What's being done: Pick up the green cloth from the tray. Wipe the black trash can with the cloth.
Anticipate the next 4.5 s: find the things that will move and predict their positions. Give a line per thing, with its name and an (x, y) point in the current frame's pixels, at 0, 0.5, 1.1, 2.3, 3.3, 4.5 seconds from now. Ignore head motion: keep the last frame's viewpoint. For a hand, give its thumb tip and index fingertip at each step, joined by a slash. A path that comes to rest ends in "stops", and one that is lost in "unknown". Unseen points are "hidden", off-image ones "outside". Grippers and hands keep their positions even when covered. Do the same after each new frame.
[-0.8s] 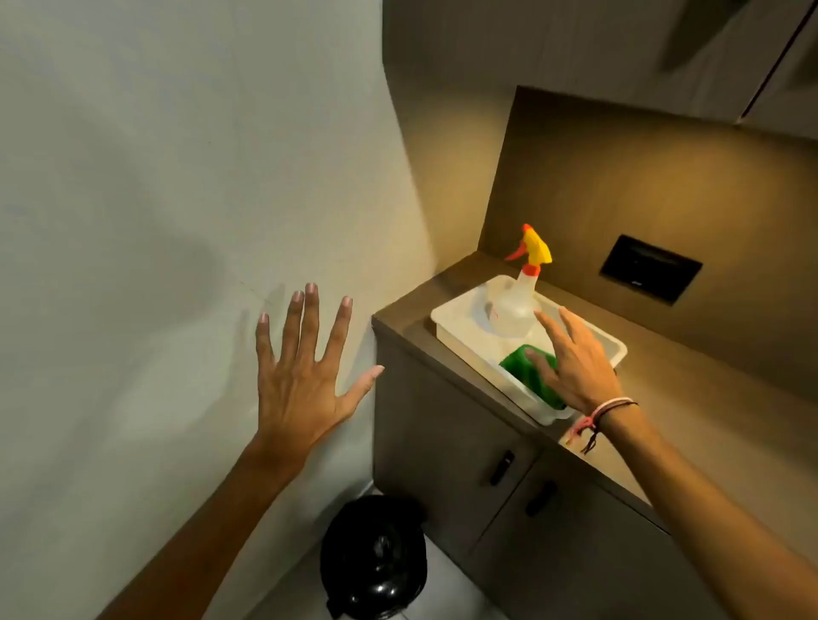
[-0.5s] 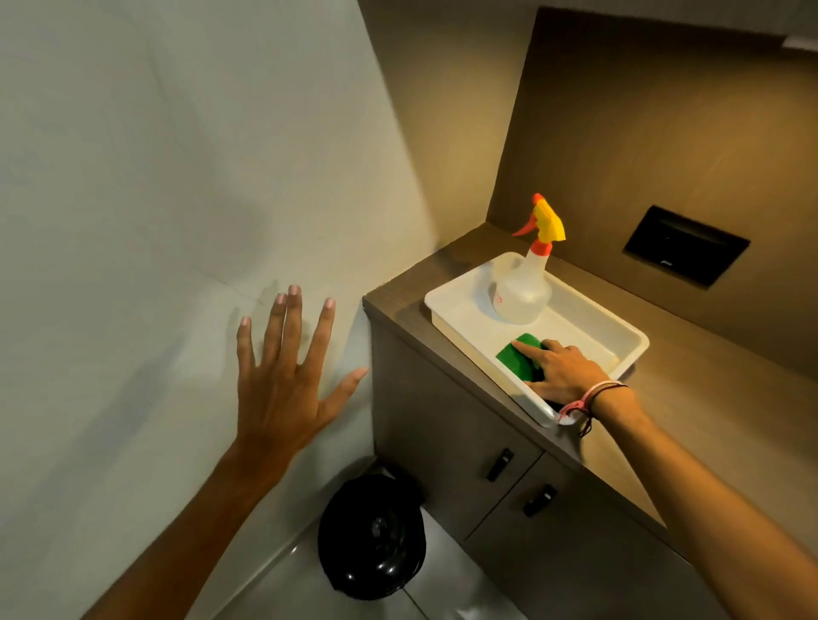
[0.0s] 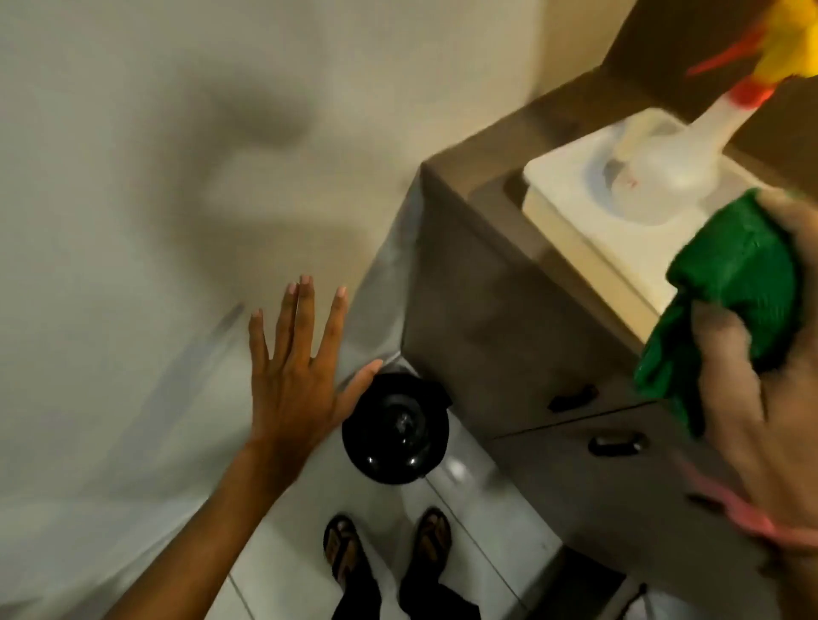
green cloth: (723, 300) (416, 413) (399, 424) (388, 400) (405, 431) (388, 391)
left hand: (375, 357)/(331, 290) (373, 442)/(352, 406) (389, 462)/(363, 404) (387, 462)/(363, 404) (390, 459)/(366, 404) (397, 400)/(403, 379)
right hand: (704, 306)/(755, 210) (413, 413)/(421, 389) (383, 438)/(385, 417) (375, 415)/(373, 395) (387, 439)/(398, 418) (414, 394)/(418, 375)

